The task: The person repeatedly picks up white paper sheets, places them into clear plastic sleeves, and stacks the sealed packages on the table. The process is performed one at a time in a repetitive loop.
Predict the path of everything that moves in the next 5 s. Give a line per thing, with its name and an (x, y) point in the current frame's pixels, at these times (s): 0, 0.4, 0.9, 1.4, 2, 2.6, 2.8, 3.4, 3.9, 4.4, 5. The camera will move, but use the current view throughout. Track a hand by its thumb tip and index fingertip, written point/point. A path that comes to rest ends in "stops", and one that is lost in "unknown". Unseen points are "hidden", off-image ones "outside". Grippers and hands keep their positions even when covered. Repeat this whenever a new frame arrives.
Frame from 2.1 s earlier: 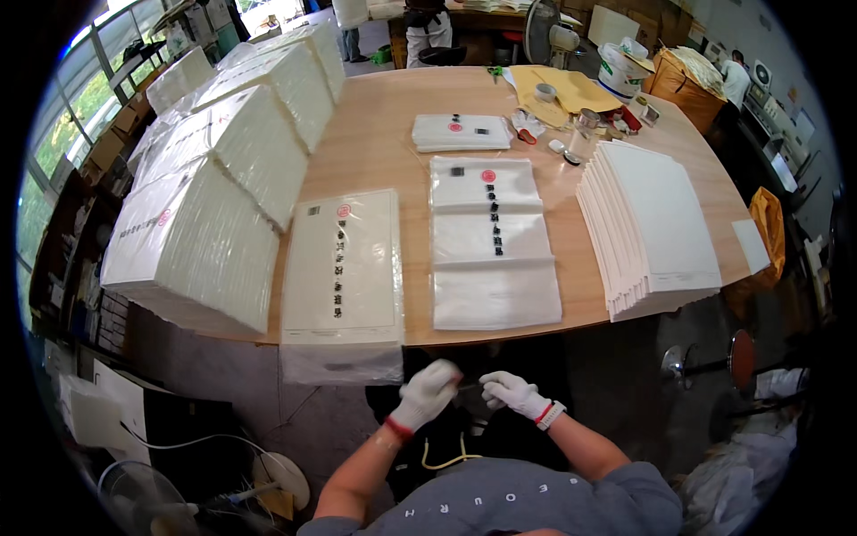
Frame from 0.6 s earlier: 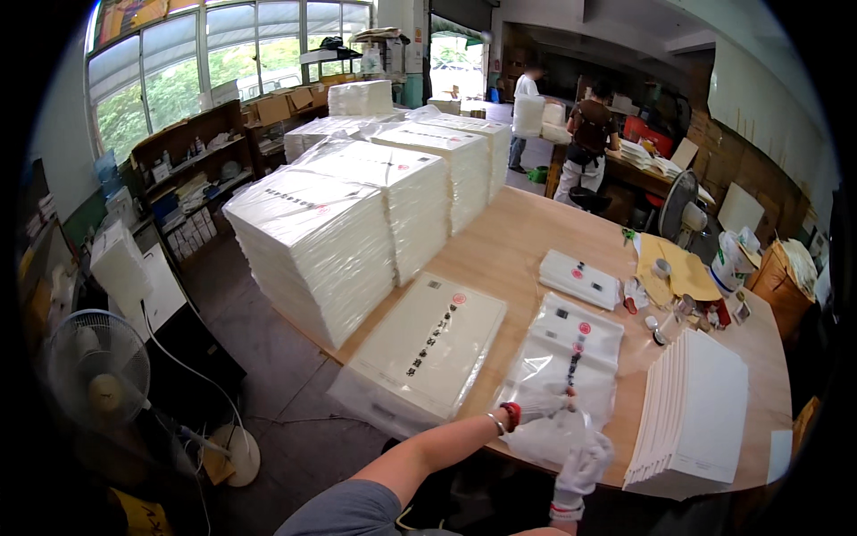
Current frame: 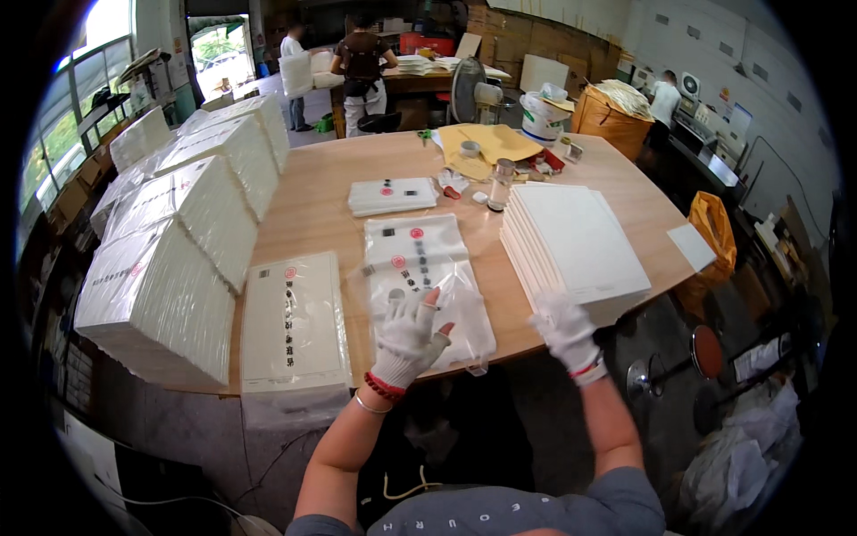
clear printed plastic sleeve: (422, 303) (431, 300) (431, 300) (423, 296) (426, 302) (437, 322) (438, 364) (437, 389) (285, 317) (292, 328) (292, 328)
white paper sheets: (583, 239) (594, 244) (552, 331) (582, 318) (454, 371) (450, 395) (446, 398) (437, 387) (283, 306) (291, 320) (291, 320)
left hand: (444, 326)/(435, 292) (520, 372)/(521, 358) (512, 387)/(513, 368) (475, 330)/(460, 302) (471, 370)/(475, 350) (393, 394)/(391, 386) (401, 447)/(396, 440) (415, 470)/(421, 468) (233, 385)/(245, 387) (368, 388)/(366, 377) (433, 322)/(429, 320)
right hand: (533, 323)/(540, 298) (589, 280)/(592, 273) (610, 349)/(597, 354) (565, 379)/(576, 363) (496, 352)/(516, 327) (502, 384)/(508, 350) (507, 436)/(513, 401) (549, 425)/(540, 423) (348, 389)/(341, 389) (421, 418)/(418, 418) (451, 340)/(446, 339)

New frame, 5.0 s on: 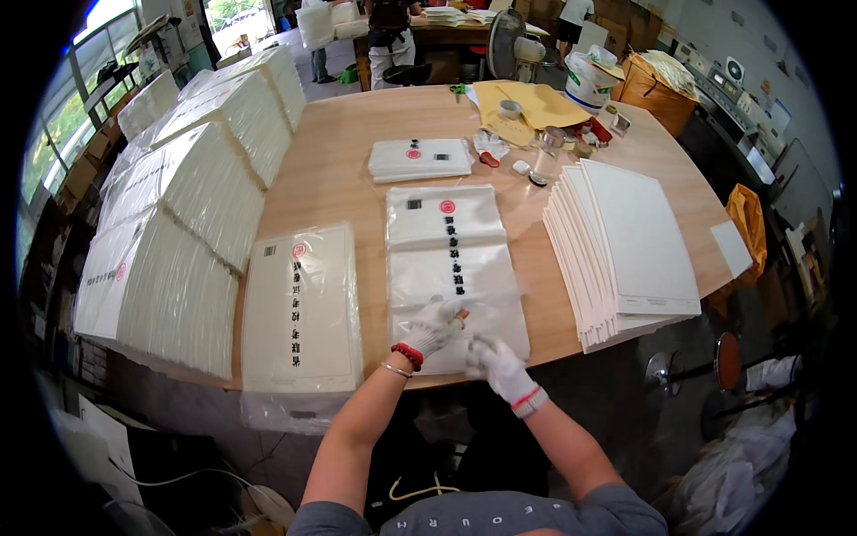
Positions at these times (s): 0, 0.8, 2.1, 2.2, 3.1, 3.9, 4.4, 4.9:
clear printed plastic sleeve: (453, 277) (437, 298) (447, 328) (447, 328) (447, 311) (460, 293) (470, 395) (466, 422)
white paper sheets: (640, 237) (640, 237) (594, 356) (579, 364) (533, 395) (472, 403) (473, 417) (466, 419)
left hand: (461, 318)/(456, 314) (451, 296)/(453, 301) (549, 404)/(549, 387) (529, 416)/(522, 389) (538, 369)/(540, 348) (416, 348)/(411, 332) (420, 483)/(413, 480) (423, 510)/(423, 508)
right hand: (481, 344)/(474, 339) (444, 326)/(445, 308) (634, 381)/(634, 386) (649, 374)/(637, 379) (545, 414)/(549, 399) (530, 362)/(539, 322) (536, 480)/(545, 446) (568, 476)/(559, 461)

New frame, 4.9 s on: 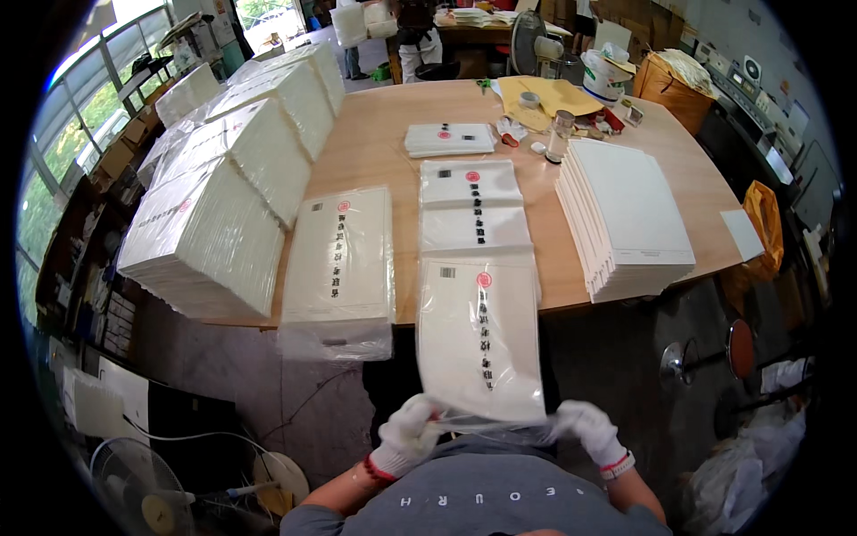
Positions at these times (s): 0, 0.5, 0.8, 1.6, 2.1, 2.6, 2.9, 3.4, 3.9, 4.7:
clear printed plastic sleeve: (481, 342) (355, 245) (339, 263) stops
white paper sheets: (481, 338) (355, 235) (339, 255) stops
white paper sheets: (632, 202) (632, 202) (632, 202) (632, 202) (632, 202) (632, 202) (632, 206) (610, 235) (577, 294) (540, 333)
left hand: (435, 421)/(435, 416) (287, 322)/(295, 325) (286, 342)/(289, 338) (482, 270)/(478, 269) (453, 224)/(458, 224) (497, 244)/(489, 223) (493, 268)/(488, 232) (560, 292)/(569, 290) (547, 379)/(548, 324) (483, 229)/(488, 223)
right hand: (575, 412)/(566, 399) (415, 327)/(407, 326) (388, 334)/(387, 344) (505, 349)/(498, 348) (515, 286)/(522, 277) (481, 293)/(481, 275) (603, 263)/(618, 238) (588, 300)/(597, 291) (565, 339)/(562, 328) (575, 369)/(576, 354)

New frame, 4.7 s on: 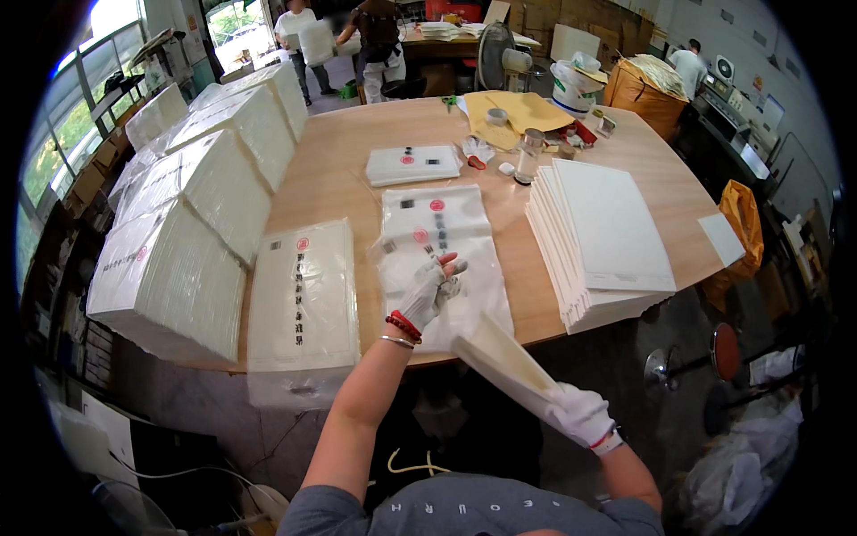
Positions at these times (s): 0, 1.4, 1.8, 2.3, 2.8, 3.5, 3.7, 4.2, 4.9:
clear printed plastic sleeve: (439, 281) (451, 294) (453, 356) (465, 371) (414, 348) (297, 311) stops
white paper sheets: (516, 368) (459, 368) (457, 388) (466, 361) (417, 331) (298, 302) stops
left hand: (449, 267)/(454, 259) (405, 338)/(402, 331) (404, 430)/(397, 422) (412, 444)/(401, 437) (366, 448)/(365, 452) (259, 422)/(260, 423) (274, 398)/(267, 377) (278, 393)/(270, 384) (259, 420)/(255, 420)
right hand: (553, 408)/(553, 393) (513, 336)/(523, 305) (519, 417)/(525, 379) (547, 444)/(551, 418) (481, 399)/(471, 385) (344, 353)/(346, 339) (322, 359)/(314, 342) (327, 357)/(322, 349) (325, 355)/(321, 349)

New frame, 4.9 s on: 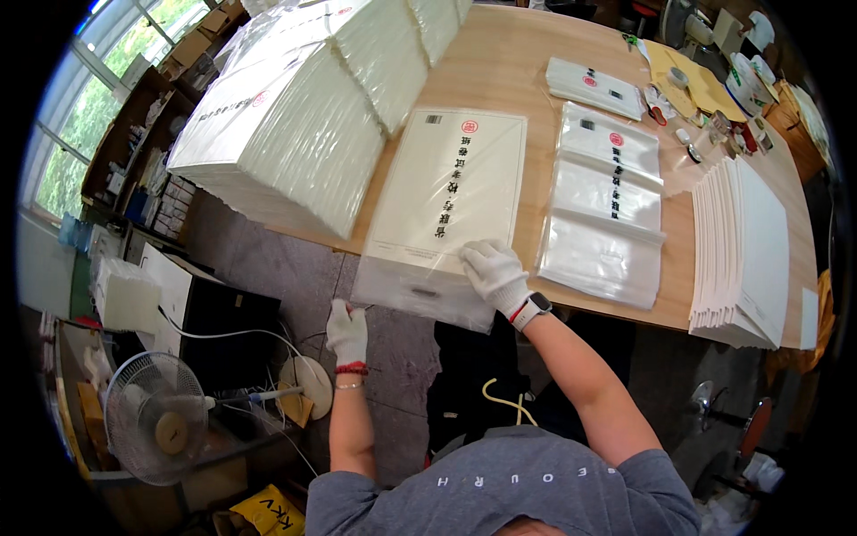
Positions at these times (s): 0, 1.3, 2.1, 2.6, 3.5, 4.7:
left hand: (356, 309)/(351, 307) (534, 400)/(554, 426) (546, 411)/(556, 425) (555, 404)/(560, 434) (557, 401)/(565, 427) (602, 275)/(599, 267)
right hand: (470, 261)/(467, 253) (552, 403)/(533, 386) (548, 425)/(536, 397) (549, 435)/(549, 399) (549, 431)/(554, 397) (596, 362)/(594, 349)

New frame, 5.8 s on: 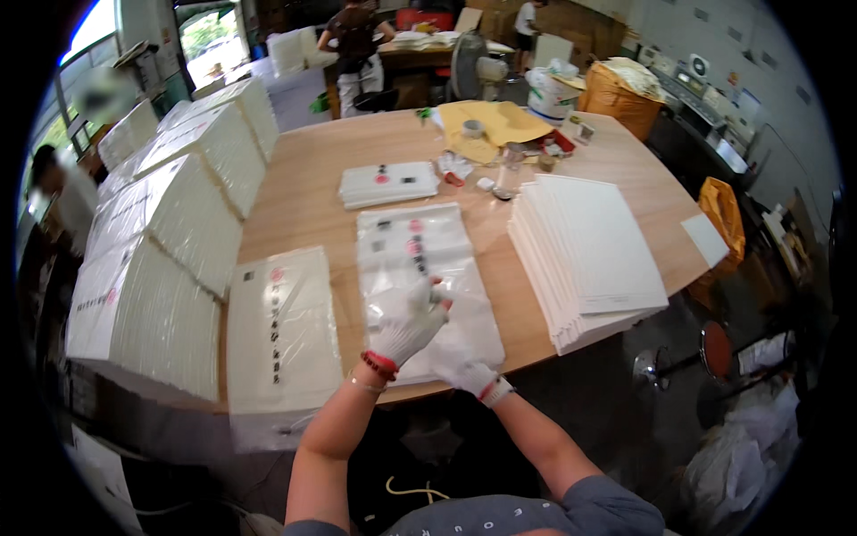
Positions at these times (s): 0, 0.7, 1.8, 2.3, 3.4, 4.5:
clear printed plastic sleeve: (422, 295) (421, 322) (418, 307) (419, 308) (430, 347) (429, 426)
white paper sheets: (607, 243) (590, 278) (541, 347) (534, 392) (446, 415) (430, 416)
left hand: (446, 307)/(438, 286) (535, 373)/(540, 367) (448, 332)/(457, 321) (435, 305)/(441, 293) (384, 419)/(385, 418) (378, 468)/(365, 462)
right hand: (437, 355)/(436, 339) (576, 345)/(581, 339) (560, 410)/(562, 405) (562, 434)/(568, 422) (504, 412)/(508, 378) (508, 441)/(513, 425)

